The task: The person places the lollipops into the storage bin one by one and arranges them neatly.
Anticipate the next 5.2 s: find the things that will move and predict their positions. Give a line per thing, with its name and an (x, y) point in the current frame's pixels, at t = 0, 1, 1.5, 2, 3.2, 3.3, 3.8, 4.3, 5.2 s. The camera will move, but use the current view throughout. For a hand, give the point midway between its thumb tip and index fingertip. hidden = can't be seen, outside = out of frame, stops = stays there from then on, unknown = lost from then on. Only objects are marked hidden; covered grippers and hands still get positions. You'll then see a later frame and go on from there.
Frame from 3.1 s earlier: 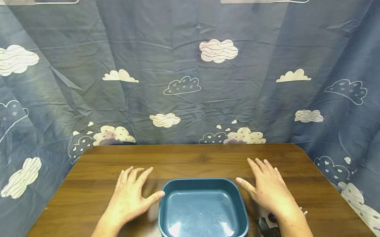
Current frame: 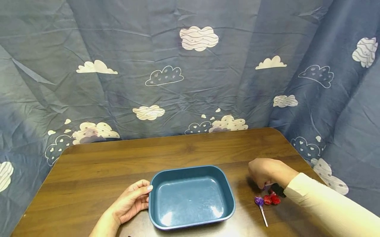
purple lollipop: hidden (226, 170) (207, 173) (178, 181) (159, 195) (159, 195) (159, 196) stops

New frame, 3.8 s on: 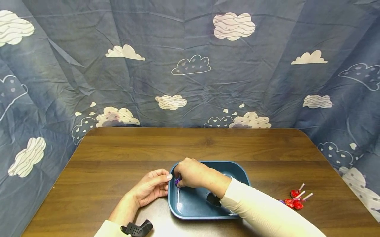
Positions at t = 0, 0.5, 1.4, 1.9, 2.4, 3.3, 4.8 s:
red lollipop: (296, 192) (296, 192) (296, 192) (296, 192) (290, 198) (292, 168) (241, 164)
right hand: (184, 183) (187, 181) (299, 162) (301, 190) (293, 193) (296, 162) (243, 158)

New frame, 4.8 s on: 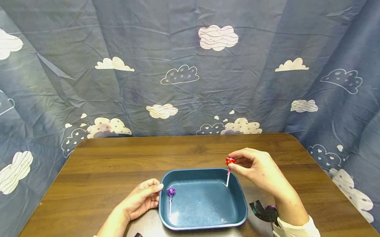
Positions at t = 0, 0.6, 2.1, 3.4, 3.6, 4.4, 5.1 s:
red lollipop: (229, 168) (199, 174) (181, 195) stops
right hand: (232, 162) (202, 169) (183, 190) (184, 186) (190, 181) (291, 185) (289, 200)

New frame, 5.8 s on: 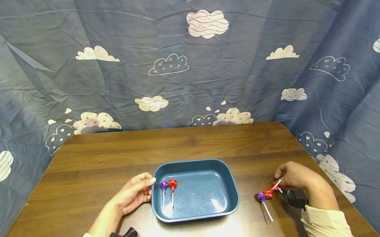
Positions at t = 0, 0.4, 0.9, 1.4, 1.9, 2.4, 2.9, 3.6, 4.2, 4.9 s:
red lollipop: (278, 188) (275, 185) (256, 157) (216, 169) (198, 176) (189, 179) (183, 185) stops
right hand: (283, 184) (281, 178) (263, 151) (221, 163) (201, 169) (193, 174) (189, 179) (186, 180) stops

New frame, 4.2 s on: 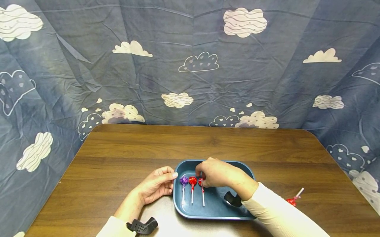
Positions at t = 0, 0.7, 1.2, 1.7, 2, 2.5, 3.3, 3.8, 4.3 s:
red lollipop: (293, 200) (293, 200) (293, 200) (293, 200) (293, 200) (293, 200) (292, 204) (285, 195) (278, 173)
right hand: (206, 181) (206, 180) (211, 177) (242, 162) (294, 165) (302, 192) (292, 194) (288, 187) (280, 168)

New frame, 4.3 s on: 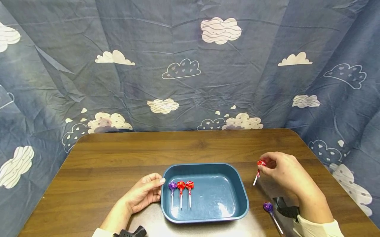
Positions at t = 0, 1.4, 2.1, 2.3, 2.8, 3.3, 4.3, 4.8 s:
red lollipop: (259, 170) (197, 184) (198, 190) (198, 189) (195, 188) (196, 189) stops
right hand: (263, 166) (204, 179) (203, 184) (202, 183) (203, 183) (202, 183) (203, 177) (217, 170)

